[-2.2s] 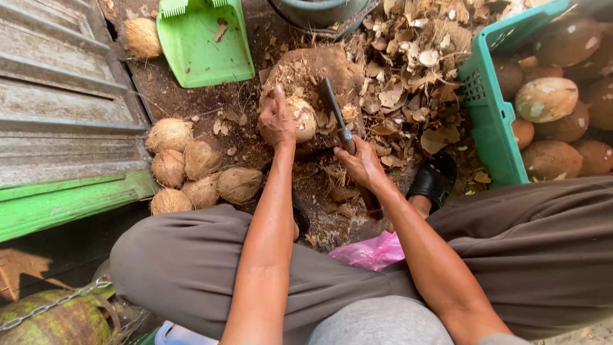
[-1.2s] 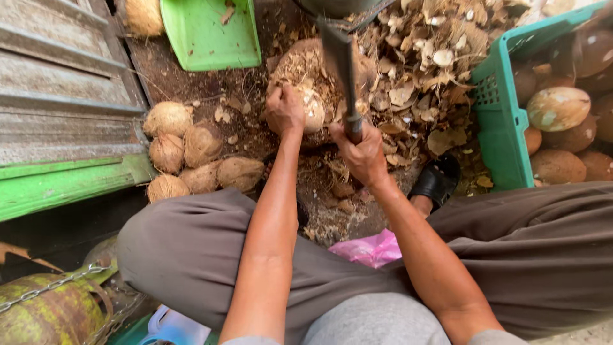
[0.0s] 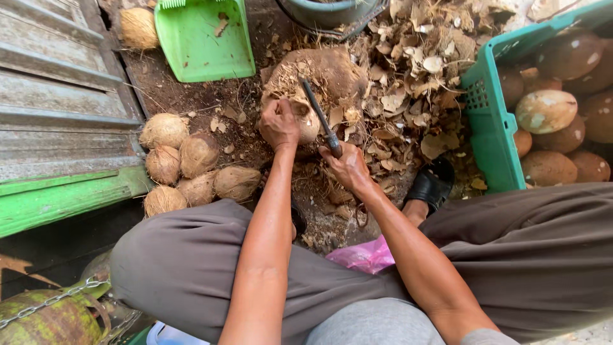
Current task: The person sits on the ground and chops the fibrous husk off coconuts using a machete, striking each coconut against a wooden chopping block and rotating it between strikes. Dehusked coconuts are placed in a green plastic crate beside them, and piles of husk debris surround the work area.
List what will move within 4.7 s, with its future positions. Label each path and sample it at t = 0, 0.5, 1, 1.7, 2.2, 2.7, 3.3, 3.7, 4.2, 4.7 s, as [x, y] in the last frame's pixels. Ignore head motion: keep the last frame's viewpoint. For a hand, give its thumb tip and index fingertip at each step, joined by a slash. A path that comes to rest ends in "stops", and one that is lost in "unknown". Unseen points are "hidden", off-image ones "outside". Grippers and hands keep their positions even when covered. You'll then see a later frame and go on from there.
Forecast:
machete with wooden handle: [327, 130] [330, 128] [329, 135] [343, 118] [334, 131] [328, 132] [330, 134] [341, 118] [350, 114] [342, 117]
left hand: [279, 98]/[287, 111] [282, 97]/[289, 106] [281, 99]/[287, 109] [286, 96]/[283, 106] [281, 100]/[282, 108] [283, 103]/[283, 111] [289, 99]/[281, 110] [300, 105]/[272, 108] [284, 104]/[274, 96] [278, 96]/[289, 109]
right hand: [323, 149]/[332, 161] [325, 152]/[337, 161] [323, 152]/[334, 162] [334, 142]/[344, 154] [326, 151]/[335, 163] [323, 153]/[335, 166] [323, 158]/[337, 169] [333, 142]/[339, 150] [346, 132]/[355, 142] [330, 143]/[337, 148]

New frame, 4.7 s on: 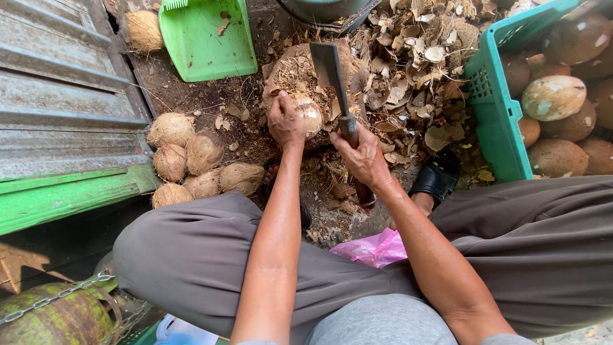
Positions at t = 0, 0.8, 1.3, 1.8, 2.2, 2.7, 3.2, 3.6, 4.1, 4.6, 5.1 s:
machete with wooden handle: [345, 112] [340, 114] [331, 128] [331, 126] [343, 118] [337, 124] [352, 114] [335, 128] [337, 126] [339, 130] [337, 138]
left hand: [281, 94]/[292, 107] [286, 100]/[295, 108] [290, 99]/[298, 108] [291, 96]/[298, 106] [292, 98]/[298, 101] [292, 96]/[299, 104] [299, 97]/[289, 94] [291, 99]/[295, 103] [298, 99]/[297, 101] [298, 100]/[296, 99] [307, 98]/[294, 99]
right hand: [333, 138]/[340, 143] [328, 138]/[340, 152] [330, 141]/[336, 149] [333, 144]/[338, 156] [332, 145]/[346, 152] [336, 150]/[342, 157] [344, 139]/[356, 151] [331, 147]/[342, 159] [333, 149]/[346, 159] [333, 152]/[346, 162] [328, 158]/[336, 166]

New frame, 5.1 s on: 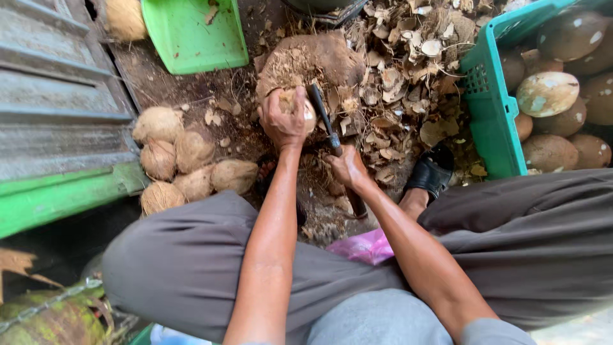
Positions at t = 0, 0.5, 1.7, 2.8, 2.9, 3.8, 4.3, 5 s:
machete with wooden handle: [330, 132] [347, 108] [333, 127] [342, 108] [344, 107] [328, 119] [326, 119] [327, 125]
left hand: [300, 91]/[286, 93] [286, 90]/[280, 101] [288, 94]/[281, 104] [306, 97]/[274, 100] [307, 100]/[279, 91] [275, 92]/[279, 95] [281, 95]/[287, 100] [281, 98]/[284, 99]
right hand: [322, 153]/[331, 161] [337, 134]/[347, 146] [331, 142]/[340, 155] [337, 136]/[349, 131] [336, 130]/[348, 125] [325, 135]/[335, 145] [323, 139]/[335, 150] [327, 136]/[331, 147]

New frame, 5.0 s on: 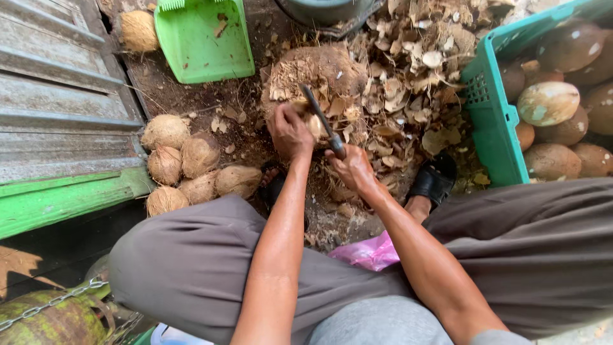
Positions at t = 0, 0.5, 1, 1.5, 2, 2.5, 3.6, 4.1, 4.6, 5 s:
right hand: [330, 144]/[334, 155] [331, 148]/[340, 161] [325, 150]/[336, 163] [332, 151]/[338, 157] [333, 153]/[343, 163] [330, 155]/[343, 167] [332, 152]/[338, 162] [335, 153]/[345, 164] [328, 155]/[340, 167] [327, 151]/[334, 162]

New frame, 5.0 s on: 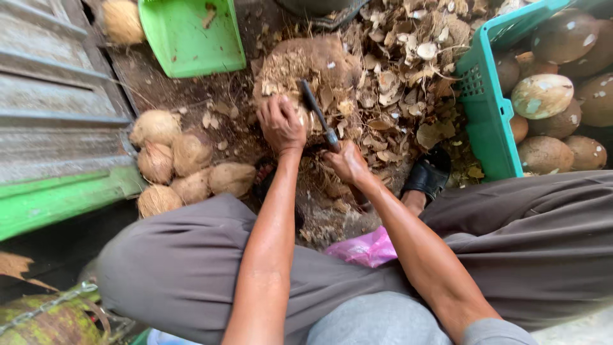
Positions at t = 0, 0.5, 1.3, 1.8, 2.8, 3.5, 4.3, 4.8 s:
machete with wooden handle: [326, 128] [338, 120] [341, 125] [346, 103] [332, 109] [335, 116] [334, 122] [324, 128]
right hand: [322, 146]/[330, 157] [333, 151]/[342, 158] [333, 151]/[347, 155] [332, 133]/[339, 141] [327, 134]/[336, 136] [327, 139]/[337, 153] [325, 140]/[337, 155] [318, 146]/[330, 160]

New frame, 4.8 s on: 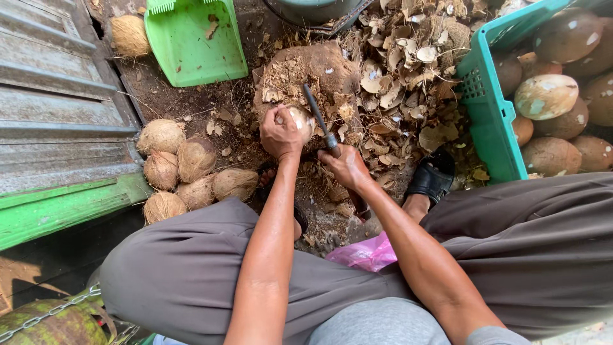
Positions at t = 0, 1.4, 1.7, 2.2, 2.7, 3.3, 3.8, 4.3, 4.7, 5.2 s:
partly shelled coconut: [294, 126] [294, 112] [296, 114] [296, 121] [294, 124] [295, 126] [295, 122] [294, 124] [293, 120] [297, 117]
machete with wooden handle: [326, 131] [342, 113] [344, 103] [341, 110] [325, 130] [323, 128] [335, 127] [333, 133] [337, 123] [335, 124]
left hand: [279, 108]/[283, 114] [303, 98]/[286, 96] [283, 94]/[289, 104] [280, 104]/[286, 110] [283, 110]/[285, 115] [281, 111]/[285, 117] [283, 106]/[286, 109] [282, 107]/[284, 109] [293, 99]/[278, 99] [290, 94]/[289, 102]
right hand: [320, 150]/[332, 163] [338, 140]/[346, 137] [338, 133]/[348, 140] [329, 137]/[337, 148] [322, 144]/[333, 159] [322, 151]/[332, 163] [332, 149]/[338, 158] [327, 148]/[338, 156] [335, 149]/[350, 159] [329, 145]/[344, 157]

